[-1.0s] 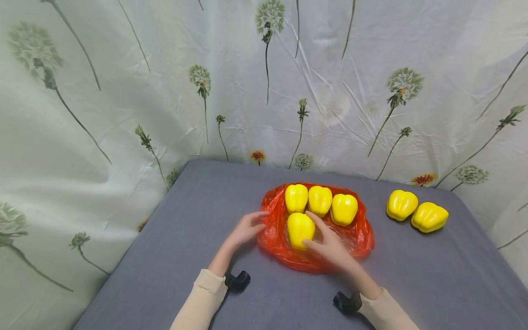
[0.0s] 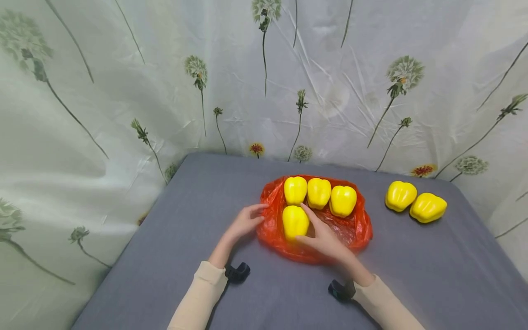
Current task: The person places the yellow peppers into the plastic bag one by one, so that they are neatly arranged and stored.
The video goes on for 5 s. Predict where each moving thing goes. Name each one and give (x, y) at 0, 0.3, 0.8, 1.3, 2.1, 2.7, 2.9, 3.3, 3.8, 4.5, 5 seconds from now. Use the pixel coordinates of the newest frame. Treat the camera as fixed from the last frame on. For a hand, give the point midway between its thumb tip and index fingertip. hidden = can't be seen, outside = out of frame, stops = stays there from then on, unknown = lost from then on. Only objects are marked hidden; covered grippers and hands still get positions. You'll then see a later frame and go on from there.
right hand: (296, 221) (298, 220) (310, 223) (331, 219) (394, 201) (428, 198) (439, 197) (437, 200) (443, 200) (439, 203) (442, 205)

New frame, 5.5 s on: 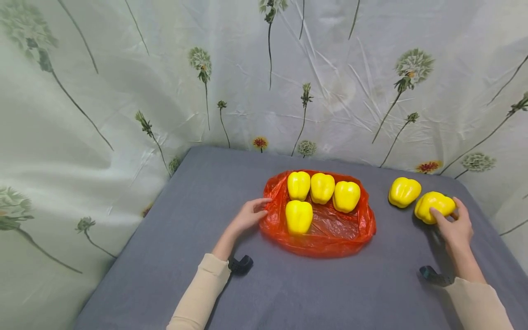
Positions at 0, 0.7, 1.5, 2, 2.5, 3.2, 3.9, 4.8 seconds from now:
yellow bell pepper: (434, 207) (411, 204) (378, 210) (357, 216) (344, 222) (328, 223) stops
right hand: (449, 204) (423, 199) (386, 206) (364, 210) (349, 215) (331, 218) (327, 219) (344, 218)

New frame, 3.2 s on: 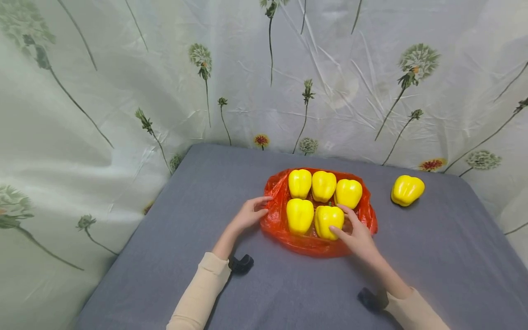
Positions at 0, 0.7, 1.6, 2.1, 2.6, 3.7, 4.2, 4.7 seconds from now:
right hand: (332, 217) (328, 217) (346, 217) (367, 212) (390, 206) (423, 202) (423, 196) (425, 190)

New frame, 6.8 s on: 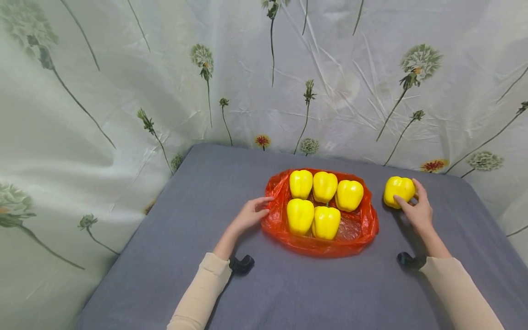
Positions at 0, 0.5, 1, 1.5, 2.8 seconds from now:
yellow bell pepper: (399, 192) (396, 196) (391, 201) (381, 209) (355, 227)
right hand: (407, 187) (405, 191) (400, 197) (388, 205) (358, 224)

